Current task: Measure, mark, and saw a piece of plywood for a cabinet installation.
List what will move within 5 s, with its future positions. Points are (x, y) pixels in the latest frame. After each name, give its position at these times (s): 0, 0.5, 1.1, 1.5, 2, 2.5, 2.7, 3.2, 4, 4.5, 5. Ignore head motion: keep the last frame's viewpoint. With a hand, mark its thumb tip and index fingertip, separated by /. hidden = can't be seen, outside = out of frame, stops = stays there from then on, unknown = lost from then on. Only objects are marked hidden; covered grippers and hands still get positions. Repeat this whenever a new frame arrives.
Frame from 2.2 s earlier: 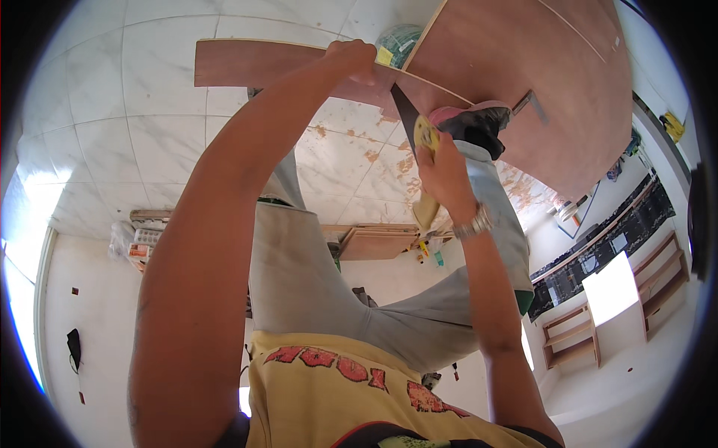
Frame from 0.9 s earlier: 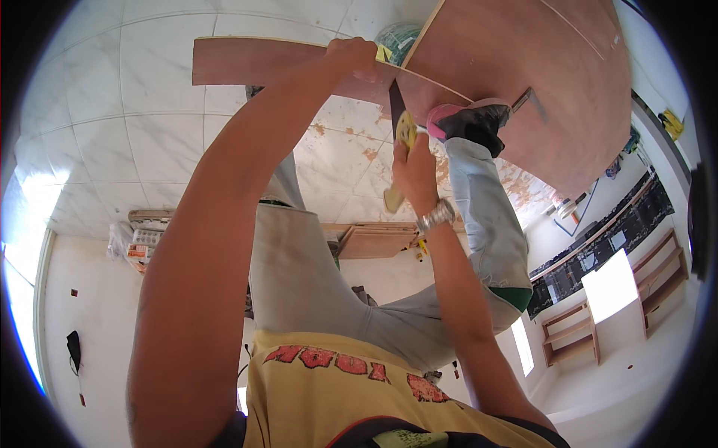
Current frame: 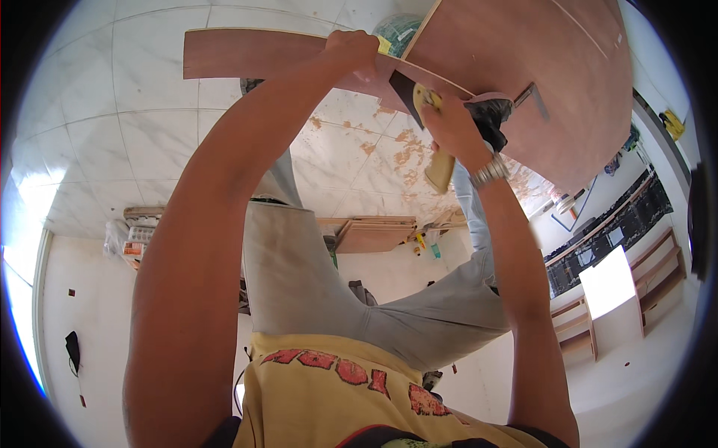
hand saw with yellow handle: (423, 105) (422, 106) (399, 99) (402, 92) (406, 98) (402, 116) (433, 150) (413, 118) (424, 164) (411, 135) (402, 136)
narrow plywood strip: (328, 62) (329, 61) (322, 66) (325, 64) (322, 68) (316, 72) (322, 67) (321, 66) (319, 69) (331, 66) (326, 64)
left hand: (363, 77)/(365, 60) (367, 80)/(368, 62) (355, 79)/(356, 61) (360, 78)/(362, 59) (354, 82)/(354, 65) (347, 83)/(346, 64) (356, 80)/(356, 61) (355, 78)/(355, 59) (349, 82)/(349, 60) (370, 50)/(345, 47) (368, 52)/(343, 46)
right hand: (423, 112)/(428, 117) (422, 113)/(428, 119) (401, 103)/(412, 106) (402, 104)/(409, 106) (408, 101)/(413, 111) (405, 123)/(411, 124) (440, 161)/(449, 160) (416, 127)/(423, 129) (431, 191)/(444, 188) (405, 169)/(416, 154) (402, 165)/(400, 150)

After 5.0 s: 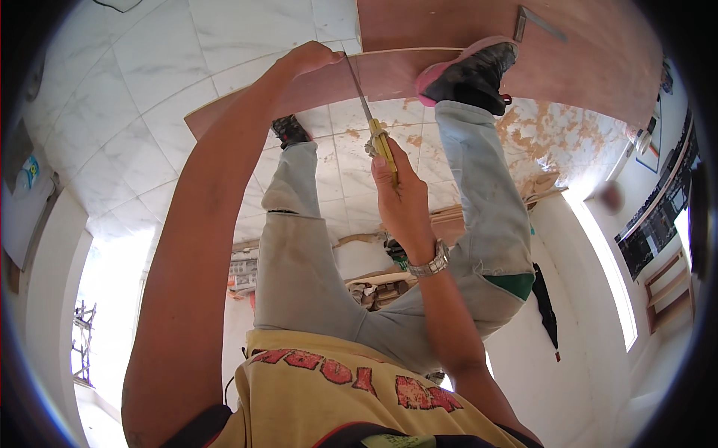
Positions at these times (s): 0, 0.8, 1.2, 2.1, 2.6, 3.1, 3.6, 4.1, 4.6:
hand saw with yellow handle: (374, 130) (377, 133) (374, 112) (365, 60) (375, 61) (379, 83) (387, 133) (381, 120) (361, 36)
left hand: (344, 56)/(327, 60) (341, 53)/(325, 62) (347, 56)/(332, 61) (213, 102)/(208, 110) (223, 93)/(215, 101) (320, 79)/(309, 55) (339, 70)/(331, 67) (332, 76)/(328, 62) (339, 92)/(334, 68)
right hand: (376, 160)/(386, 142) (390, 160)/(388, 145) (388, 139)/(386, 132) (376, 74)/(374, 73) (381, 67)/(382, 80) (384, 94)/(389, 89) (393, 161)/(399, 145) (393, 153)/(396, 139) (367, 46)/(365, 48)

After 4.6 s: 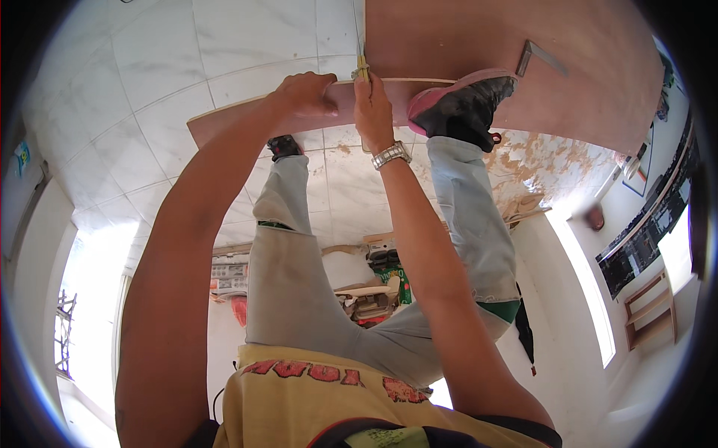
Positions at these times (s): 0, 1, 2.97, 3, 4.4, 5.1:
hand saw with yellow handle: (361, 60) (377, 59) (377, 84) (374, 106) (366, 87) (379, 117)
right hand: (367, 73)/(363, 73) (380, 75)/(384, 84) (385, 116)/(385, 130) (383, 128)/(383, 141) (372, 101)/(370, 116) (385, 135)/(397, 134)

